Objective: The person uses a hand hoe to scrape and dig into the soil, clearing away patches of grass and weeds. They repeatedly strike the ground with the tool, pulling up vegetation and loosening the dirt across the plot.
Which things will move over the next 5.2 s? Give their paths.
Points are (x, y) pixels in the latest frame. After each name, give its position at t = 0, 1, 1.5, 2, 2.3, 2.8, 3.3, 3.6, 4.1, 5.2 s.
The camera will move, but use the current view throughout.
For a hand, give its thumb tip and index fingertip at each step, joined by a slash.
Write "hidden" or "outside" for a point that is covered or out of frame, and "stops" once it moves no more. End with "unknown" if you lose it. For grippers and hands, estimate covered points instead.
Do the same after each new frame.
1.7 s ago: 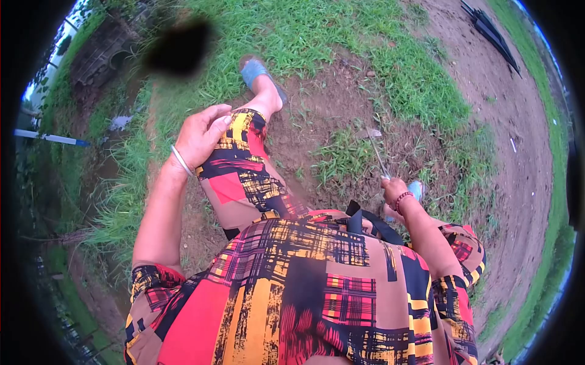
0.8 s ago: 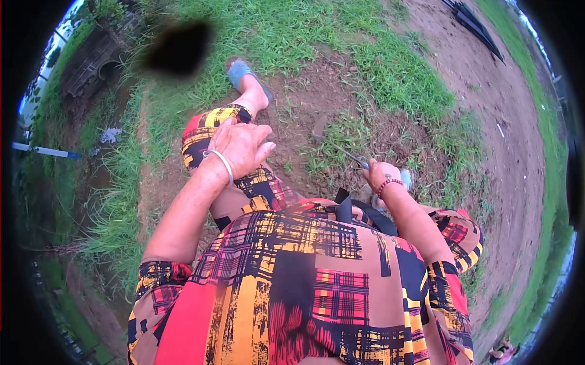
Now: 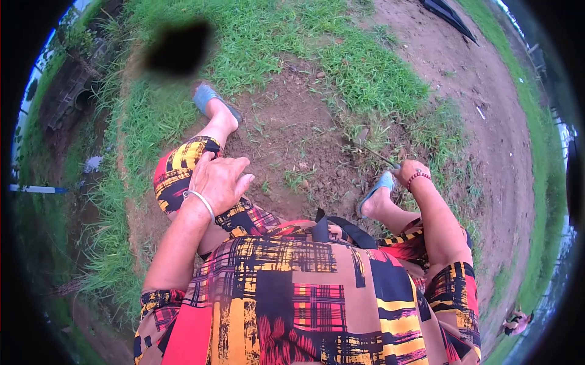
small metal hand hoe: (376, 153) (388, 148) (367, 124) (350, 131) (355, 139) (248, 69) (87, 61) (145, 126) (169, 128) (207, 85)
left hand: (248, 179)/(245, 164) (253, 178)/(251, 163) (257, 176)/(255, 163) (259, 183)/(249, 179) (265, 186)/(256, 179) (315, 112)/(318, 115) (100, 103)/(106, 109) (154, 154)/(154, 161) (178, 155)/(178, 159) (203, 118)/(202, 127)
right hand: (397, 172)/(404, 170) (410, 170)/(416, 171) (383, 145)/(389, 145) (367, 152)/(374, 155) (379, 157)/(388, 157) (308, 147)/(313, 106) (339, 116)/(333, 92) (320, 117)/(312, 106) (329, 104)/(330, 105) (271, 130)/(265, 120)

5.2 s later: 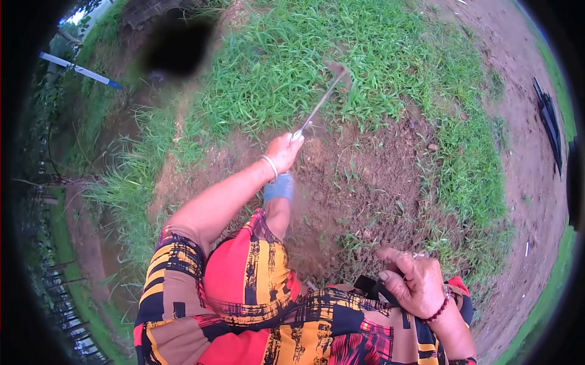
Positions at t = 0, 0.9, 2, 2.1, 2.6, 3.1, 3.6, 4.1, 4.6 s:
small metal hand hoe: (323, 100) (324, 135) (340, 94) (330, 99) (327, 90) (313, 91) (320, 100) (318, 81) (316, 105)
left hand: (301, 141)/(293, 147) (313, 158)/(303, 160) (316, 130)/(309, 135) (311, 136)/(302, 140) (312, 133)/(305, 137) (302, 143)/(296, 149) (304, 149)/(300, 150) (307, 129)/(301, 133) (301, 150)/(293, 154)
right hand: (385, 275)/(386, 256) (393, 289)/(398, 269) (394, 295)/(399, 273) (393, 294)/(398, 272) (389, 293)/(394, 272) (389, 295)/(393, 274) (388, 294)/(392, 275) (386, 300)/(390, 279) (383, 301)/(388, 281)

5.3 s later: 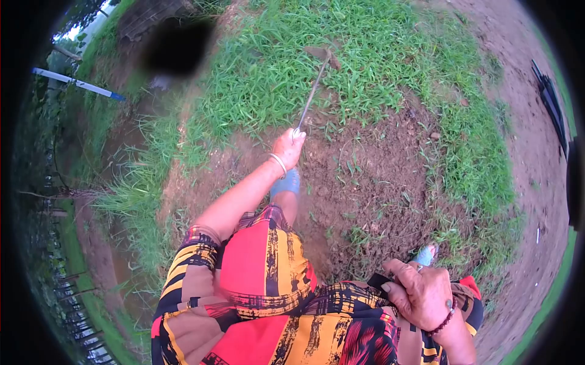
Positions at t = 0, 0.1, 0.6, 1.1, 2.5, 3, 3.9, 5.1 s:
small metal hand hoe: (313, 92) (314, 121) (311, 95) (310, 101) (308, 96) (307, 137) (326, 96) (310, 109)
left hand: (303, 135)/(297, 140) (300, 151)/(292, 155) (299, 140)/(293, 144) (299, 145)/(292, 147) (297, 142)/(291, 146) (289, 173)/(283, 173) (308, 140)/(302, 144) (292, 141)/(286, 143)

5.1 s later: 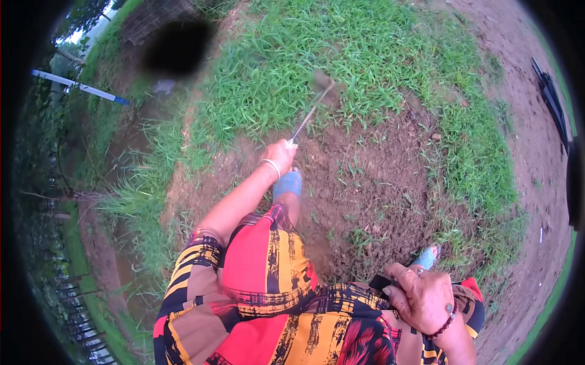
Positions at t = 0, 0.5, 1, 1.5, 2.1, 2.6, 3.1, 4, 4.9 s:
small metal hand hoe: (311, 112) (302, 127) (301, 144) (326, 85) (333, 106) (340, 71) (327, 95) (320, 134) (330, 109)
left hand: (294, 144)/(288, 146) (286, 167)/(281, 170) (282, 181)/(274, 182) (310, 127)/(300, 130) (323, 137)/(314, 141) (328, 125)/(323, 130) (311, 143)/(305, 149) (305, 161)/(296, 165) (301, 147)/(293, 148)
right hand: (390, 292)/(395, 271) (394, 301)/(398, 280) (399, 300)/(404, 278) (405, 289)/(411, 267) (406, 290)/(412, 268) (399, 295)/(404, 274) (391, 296)/(396, 275) (404, 288)/(409, 265) (411, 297)/(415, 275)

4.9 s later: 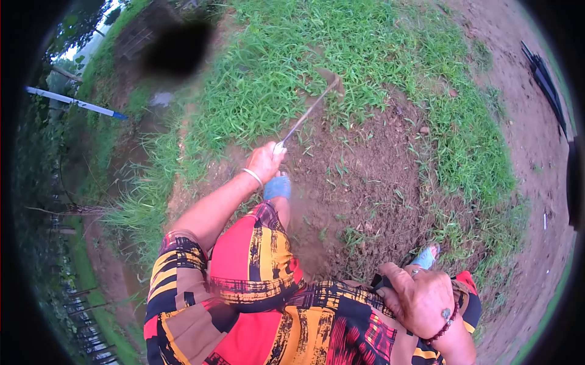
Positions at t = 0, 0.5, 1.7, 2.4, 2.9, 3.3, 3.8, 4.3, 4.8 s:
small metal hand hoe: (309, 111) (302, 138) (303, 91) (328, 122) (321, 133) (308, 139) (320, 117) (325, 119) (329, 118)
left hand: (283, 151)/(276, 152) (286, 171)/(279, 173) (284, 143)/(278, 147) (309, 157)/(302, 158) (304, 163)/(294, 167) (292, 169)/(283, 170) (299, 149)/(293, 156) (311, 145)/(303, 143) (317, 146)/(311, 143)
right hand: (388, 293)/(391, 270) (388, 296)/(393, 272) (375, 289)/(379, 268) (375, 286)/(380, 264) (373, 285)/(377, 264) (374, 283)/(375, 260) (374, 285)/(380, 264) (397, 275)/(401, 252) (394, 276)/(396, 253)

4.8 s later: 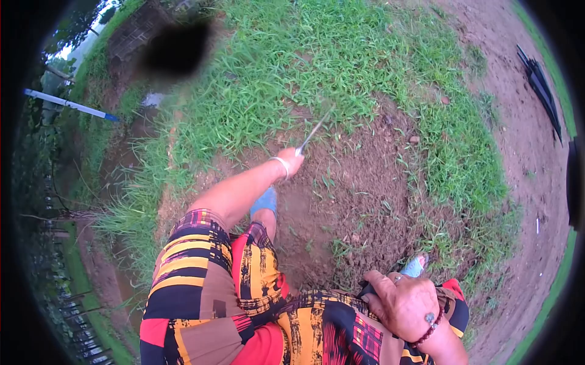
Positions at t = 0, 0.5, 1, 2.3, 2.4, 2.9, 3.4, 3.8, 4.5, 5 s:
small metal hand hoe: (315, 130) (304, 57) (315, 142) (319, 147) (321, 125) (308, 142) (317, 136) (317, 58) (316, 98) (298, 77)
left hand: (303, 158)/(298, 155) (306, 109)/(301, 111) (305, 168)/(297, 176) (303, 171)/(294, 174) (306, 155)/(298, 161) (292, 171)/(284, 172) (301, 159)/(293, 157) (314, 114)/(311, 120) (298, 142)/(291, 145) (289, 132)/(289, 144)

